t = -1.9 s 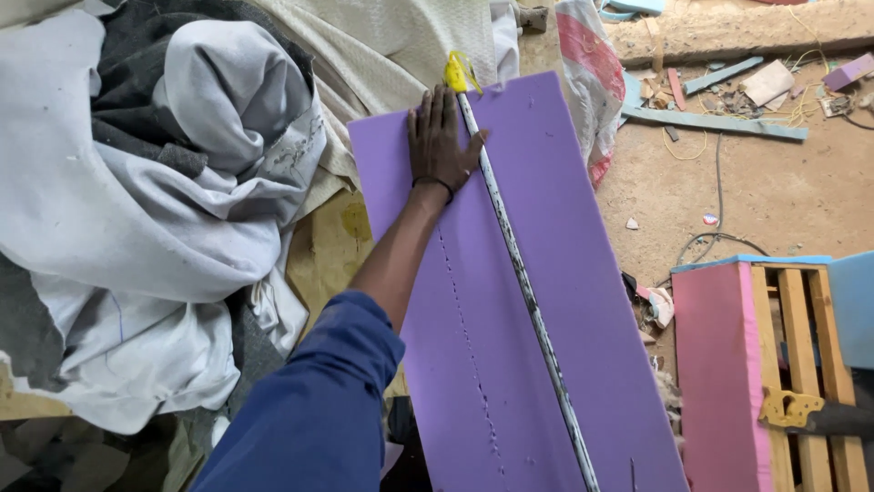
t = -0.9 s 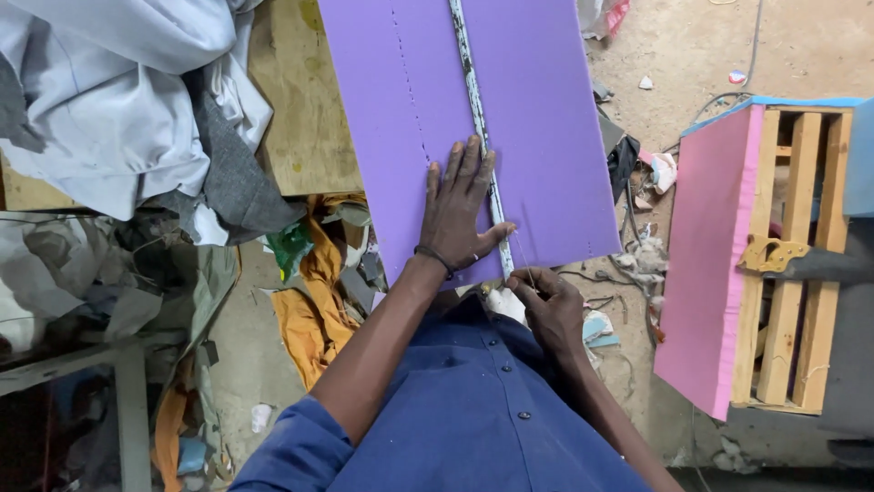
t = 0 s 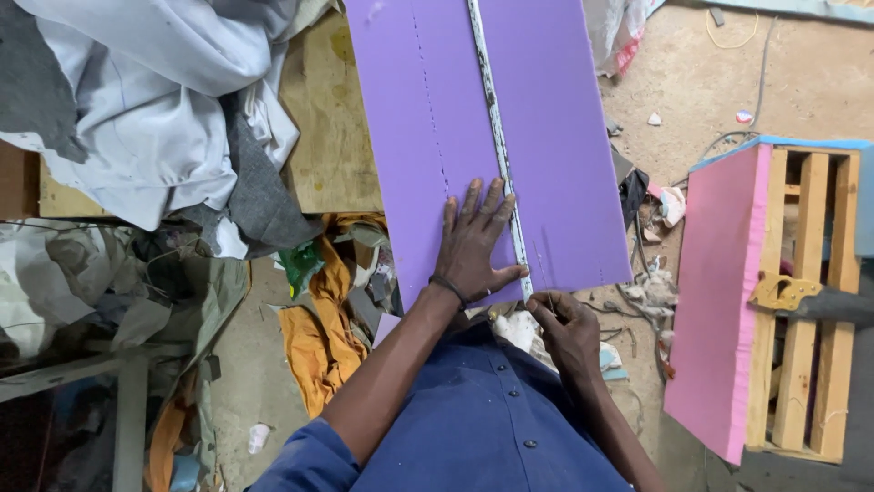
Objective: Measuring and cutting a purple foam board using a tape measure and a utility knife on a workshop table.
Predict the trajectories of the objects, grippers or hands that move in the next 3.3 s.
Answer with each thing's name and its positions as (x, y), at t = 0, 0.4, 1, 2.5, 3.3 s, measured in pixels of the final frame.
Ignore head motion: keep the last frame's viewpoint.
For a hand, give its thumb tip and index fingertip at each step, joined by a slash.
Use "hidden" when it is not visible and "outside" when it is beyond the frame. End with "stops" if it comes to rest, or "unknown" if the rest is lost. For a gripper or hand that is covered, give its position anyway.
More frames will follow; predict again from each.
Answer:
thin metal knife blade: (552, 290) (554, 292) (554, 295) outside (568, 290)
left hand: (526, 274)/(513, 195) (526, 218)/(515, 196) (521, 189)/(496, 85) (524, 193)/(502, 94) (516, 191)/(497, 87)
right hand: (528, 301)/(532, 302) (531, 301)/(529, 307) (535, 302)/(535, 304) outside (551, 282)/(539, 251)

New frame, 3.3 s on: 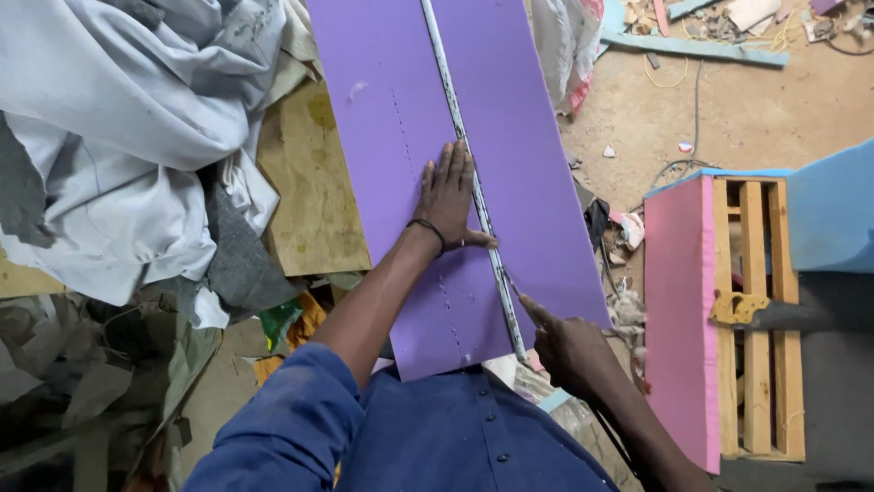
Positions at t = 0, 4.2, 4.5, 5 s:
thin metal knife blade: (553, 348) (589, 294) (593, 319) (602, 338)
left hand: (495, 251)/(471, 157) outside (533, 146)/(494, 95) (579, 290)/(551, 219)
right hand: (538, 343)/(523, 311) (543, 285)/(544, 297) (562, 320)/(564, 335) (576, 343)/(576, 359)

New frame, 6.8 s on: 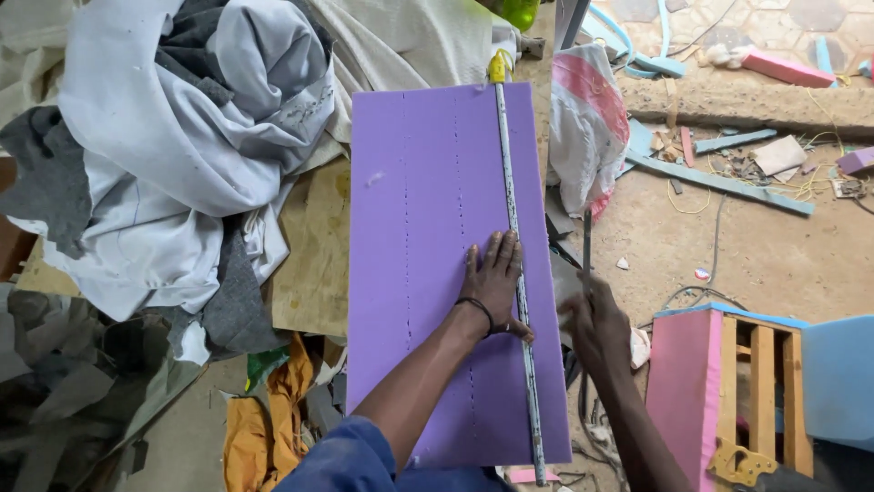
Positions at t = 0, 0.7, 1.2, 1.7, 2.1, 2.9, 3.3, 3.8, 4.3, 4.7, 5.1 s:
yellow tape measure: (498, 67) (498, 67) (498, 67) (498, 67) (498, 67) (498, 67) (498, 67) (498, 59) (489, 221) (482, 367) (405, 315)
thin metal knife blade: (586, 280) (530, 140) (535, 151) (559, 297) (575, 477) (563, 454) (557, 433) (552, 415) (545, 390) (507, 404) (540, 417)
left hand: (533, 343)/(519, 247) (537, 340)/(521, 246) (534, 342)/(520, 247) (527, 339)/(516, 243) (528, 341)/(516, 240) (530, 342)/(517, 242) (512, 260)/(498, 236) (511, 73)/(484, 73) (497, 228)/(492, 219) (487, 362)/(488, 350) (405, 303)/(413, 306)
right hand: (578, 298)/(572, 280) (516, 128)/(511, 106) (516, 137)/(508, 117) (535, 297)/(525, 272) (568, 474)/(550, 423) (542, 452)/(555, 465) unknown

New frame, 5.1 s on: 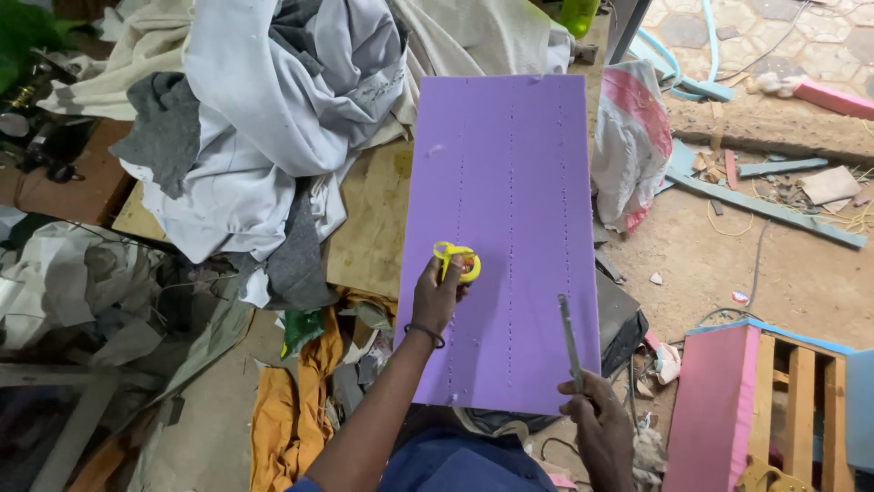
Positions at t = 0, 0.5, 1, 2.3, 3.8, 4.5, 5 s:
yellow tape measure: (459, 264) (390, 165) (387, 194) stops
thin metal knife blade: (576, 372) (483, 323) (485, 323) (473, 135) (477, 204) (471, 238) (466, 259)
left hand: (457, 257)/(462, 264) (395, 165)/(393, 170) (396, 206)/(374, 191) (446, 191)/(424, 163) stops
right hand: (574, 400)/(560, 386) (484, 336)/(484, 324) (480, 338)/(492, 316) (466, 133)/(467, 115) (470, 197)/(470, 173) (468, 231)/(469, 201) (467, 269)/(467, 232)

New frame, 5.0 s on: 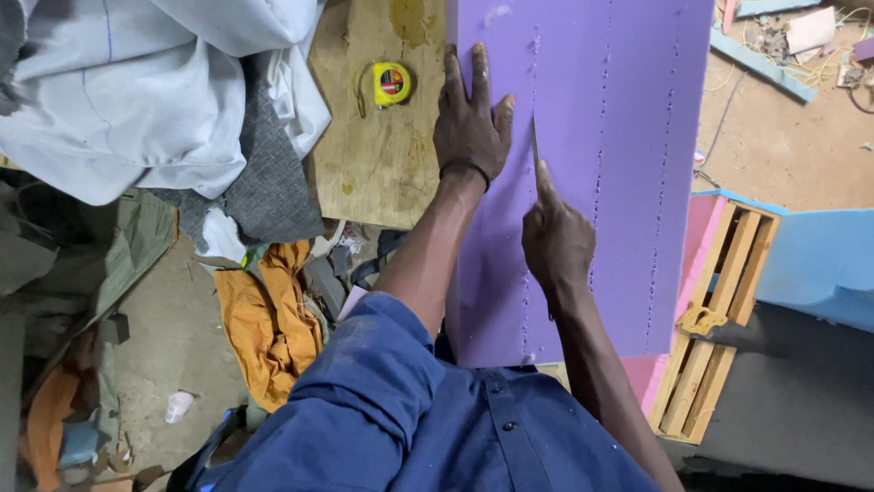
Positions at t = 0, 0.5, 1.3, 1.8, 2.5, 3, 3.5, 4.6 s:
purple foam board: (576, 137) (576, 137) (576, 137) (576, 137) (576, 137) (579, 132) (555, 160) (561, 114)
thin metal knife blade: (542, 198) (540, 298) (533, 336) (539, 288) (534, 408) (568, 447) (678, 331) (632, 4)
left hand: (509, 93)/(476, 48) (510, 95)/(477, 49) (519, 221)/(499, 178) (518, 216)/(496, 171) (517, 218)/(498, 172) (510, 218)/(495, 173) (504, 233)/(470, 183) (552, 119)/(531, 52)
right hand: (545, 213)/(542, 159) (539, 312)/(535, 266) (529, 349)/(532, 307) (538, 298)/(534, 246) (530, 419)/(530, 381) (563, 479)/(571, 448) (669, 336)/(661, 329) (615, 38)/outside

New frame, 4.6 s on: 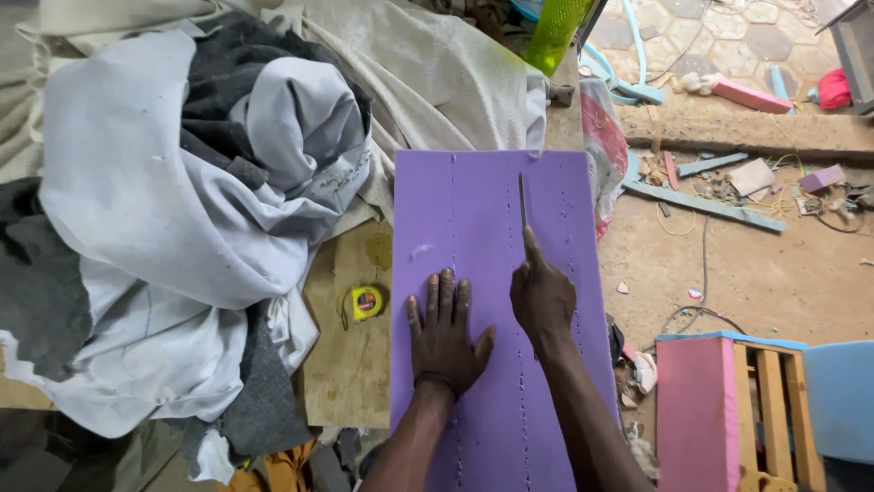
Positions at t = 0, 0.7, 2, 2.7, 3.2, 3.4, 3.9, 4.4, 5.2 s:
thin metal knife blade: (529, 246) (517, 196) (526, 272) (533, 375) (542, 448) (544, 469) outside (544, 473) outside
left hand: (492, 328)/(464, 281) (493, 326)/(463, 276) (496, 325)/(466, 276) (493, 327)/(464, 278) (492, 324)/(464, 276) (492, 325)/(463, 277) (489, 327)/(463, 279) (521, 394)/(508, 338) (510, 405)/(522, 368)
right hand: (522, 269)/(522, 228) (509, 205)/(504, 176) (519, 270)/(514, 234) (530, 374)/(524, 329) (539, 454)/(533, 404) (542, 473)/(537, 425) outside/(533, 445) outside/(540, 453) outside

